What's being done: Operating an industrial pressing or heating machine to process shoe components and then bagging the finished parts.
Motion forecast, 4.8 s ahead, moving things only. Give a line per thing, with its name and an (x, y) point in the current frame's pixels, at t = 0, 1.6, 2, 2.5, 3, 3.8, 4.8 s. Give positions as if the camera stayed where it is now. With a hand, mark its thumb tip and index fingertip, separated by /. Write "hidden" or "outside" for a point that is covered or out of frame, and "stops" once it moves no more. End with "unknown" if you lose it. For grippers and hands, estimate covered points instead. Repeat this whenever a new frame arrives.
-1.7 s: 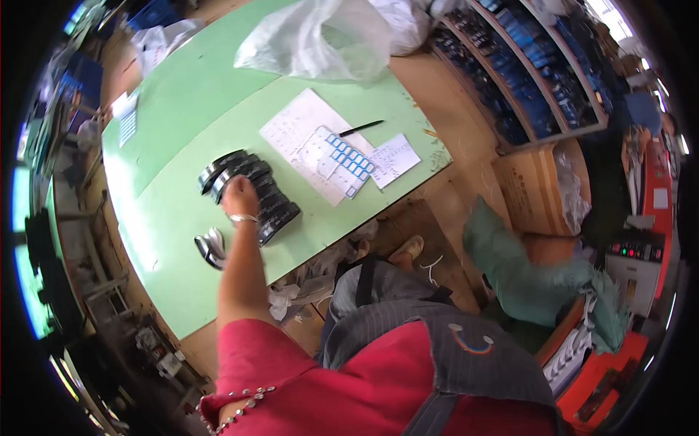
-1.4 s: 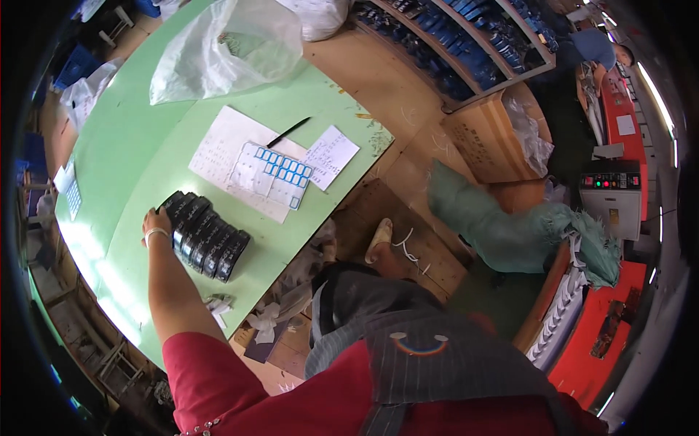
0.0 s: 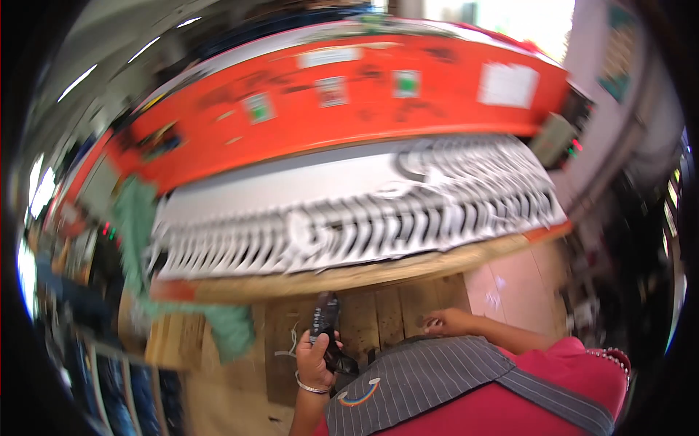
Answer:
black curved metal cutting die: (325, 327) hidden hidden hidden (415, 243) (376, 209) (396, 192)
left hand: (326, 335)/(326, 331) (420, 229)/(410, 233) (417, 230)/(409, 233) (413, 235)/(406, 237) (408, 238)/(401, 239) (380, 224)/(379, 230) (362, 203)/(384, 178)
right hand: (425, 334)/(423, 325) (592, 119)/(589, 121) (588, 116)/(586, 117) (587, 117)/(586, 117) (595, 115)/(597, 119) (459, 41)/(470, 37) (473, 47)/(470, 31)

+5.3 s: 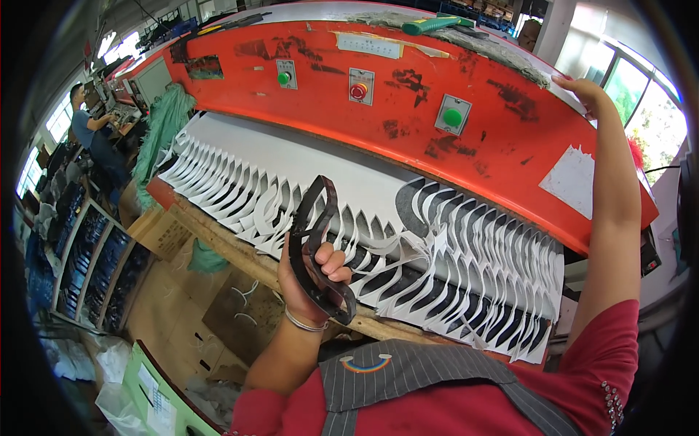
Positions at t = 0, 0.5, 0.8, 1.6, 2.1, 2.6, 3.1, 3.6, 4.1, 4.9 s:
black curved metal cutting die: (319, 249) (308, 252) (343, 261) (329, 261) (314, 251) (329, 246) (329, 251) (306, 246) (314, 241) (376, 179)
white translucent wax block: (566, 94) (598, 82) (397, 269) (415, 213) (364, 281) (377, 277) (391, 269) (358, 308) (384, 311) hidden
left hand: (288, 236)/(320, 223) (274, 239)/(303, 236) (306, 245)/(341, 243) (302, 250)/(323, 261) (302, 248)/(336, 239) (315, 249)/(329, 249) (317, 252)/(326, 261) (287, 226)/(305, 233) (289, 228)/(306, 231) (362, 198)/(378, 201)
right hand: (554, 79)/(567, 88) (610, 93)/(606, 87) (424, 258)/(425, 252) (440, 196)/(430, 215) (379, 261)/(391, 273) (388, 249)/(403, 261) (397, 238)/(413, 243) (362, 298)/(381, 293) (384, 302)/(401, 290) (613, 121)/(617, 116)

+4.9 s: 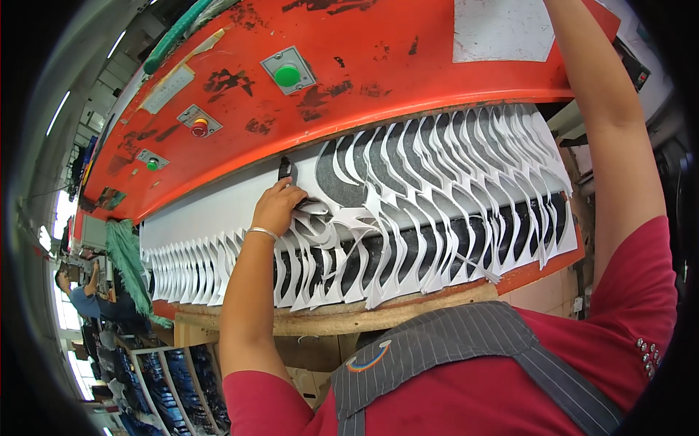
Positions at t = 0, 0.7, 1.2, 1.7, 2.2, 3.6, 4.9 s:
black curved metal cutting die: (287, 178) (304, 182) (302, 180) (305, 182) (304, 181) (302, 184) hidden
layered white sheet with curved cutouts: (344, 213) (344, 213) (344, 213) (344, 213) (344, 213) (317, 228) (280, 273)
left hand: (288, 206)/(304, 196) (294, 196)/(293, 166) (289, 193)/(287, 162) (288, 197)/(288, 164) (288, 198)/(288, 164) (279, 196)/(281, 169) (266, 323)/(267, 322)
right hand: outside (318, 224)/(329, 193) (328, 214)/(335, 180) (328, 213)/(330, 184) (327, 214)/(325, 190) (328, 216)/(335, 177) (296, 318)/(295, 297)

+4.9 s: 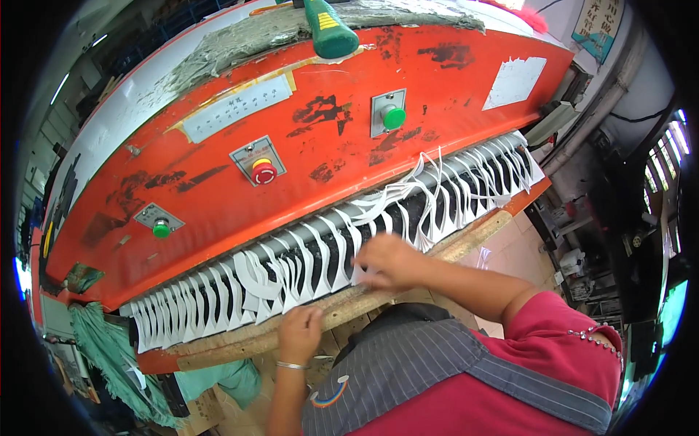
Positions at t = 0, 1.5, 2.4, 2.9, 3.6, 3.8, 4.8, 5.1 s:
black curved metal cutting die: hidden (378, 212) (353, 351) (356, 347) (336, 336) (336, 340) (338, 324) (340, 327)
layered white sheet with curved cutouts: (339, 240) (334, 260) (332, 268) stops
stack of curved white cut pieces: hidden hidden hidden hidden (339, 340) (339, 343) (329, 340) (320, 332)
left hand: (318, 315)/(317, 315) (333, 289)/(309, 265) (361, 368)/(360, 343) (370, 366)/(365, 341) (326, 340)/(335, 324) (337, 352)/(337, 326) (336, 325)/(334, 313) (352, 338)/(345, 323)
right hand: (364, 284)/(358, 262) (398, 232)/(405, 217) (360, 354)/(336, 336) (365, 348)/(343, 331) (356, 349)/(348, 337) (361, 356)/(352, 345) (359, 337)/(360, 334) (365, 341)/(366, 336)

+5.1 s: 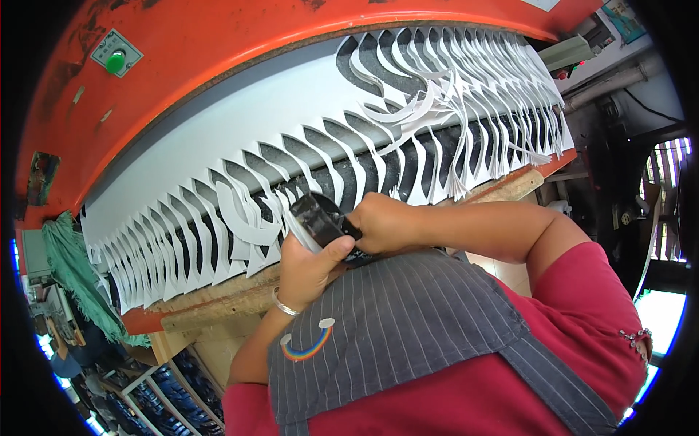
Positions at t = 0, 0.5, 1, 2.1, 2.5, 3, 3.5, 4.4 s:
black curved metal cutting die: (325, 223) (316, 192) (357, 108) (326, 85) (327, 88) hidden hidden (322, 98)
layered white sheet with curved cutouts: (317, 147) (317, 147) (317, 147) (317, 147) (360, 137) (346, 162) (346, 162) (312, 153)
stack of curved white cut pieces: (299, 231) (317, 239) (250, 236) hidden hidden (247, 253) stops
left hand: (343, 236)/(333, 217) (275, 197)/(301, 184) (250, 248)/(239, 229) (307, 77)/(296, 63) (310, 78)/(298, 64) (148, 148)/(159, 148) (213, 407)/(233, 377) (280, 206)/(263, 172)
right hand: (357, 245)/(358, 239) (328, 200)/(330, 214) (363, 149)/(366, 121) (343, 126)/(360, 82) (344, 123)/(358, 83) (447, 8)/outside (374, 212)/(374, 183) (360, 206)/(368, 180)

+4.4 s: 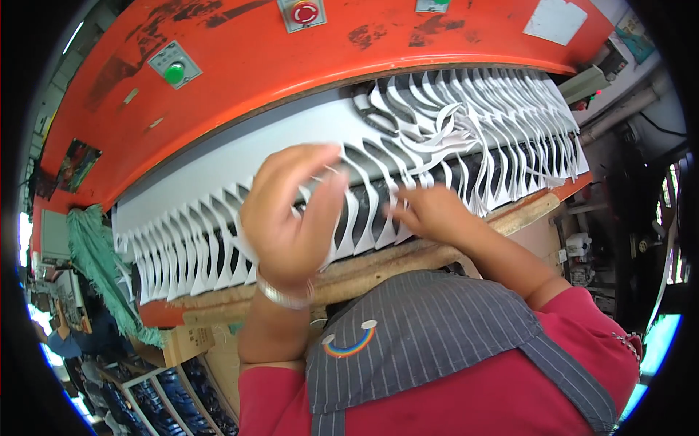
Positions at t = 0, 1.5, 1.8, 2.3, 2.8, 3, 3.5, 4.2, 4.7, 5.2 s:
black curved metal cutting die: (377, 112) (470, 229) (454, 215) (432, 191) (383, 128) (378, 102) (351, 104) (362, 101) (371, 113) hidden
stack of curved white cut pieces: hidden (425, 276) (409, 248) (399, 267) (212, 298) (221, 275) (282, 260) stops
left hand: (337, 194)/(325, 166) (486, 278)/(450, 235) (469, 245)/(428, 223) (414, 248)/(397, 220) (219, 319)/(222, 309) (187, 258)/(200, 252) (274, 145)/(255, 128) (334, 108)/(327, 91) (341, 145)/(337, 139) (378, 354)/(376, 351)
right hand: (392, 218)/(401, 195) (458, 279)/(464, 270) (445, 253)/(452, 252) (432, 256)/(433, 235) (429, 189)/(433, 176) (386, 147)/(394, 130) (373, 148)/(381, 110) (370, 152)/(378, 122) (390, 130)/(390, 109) unknown

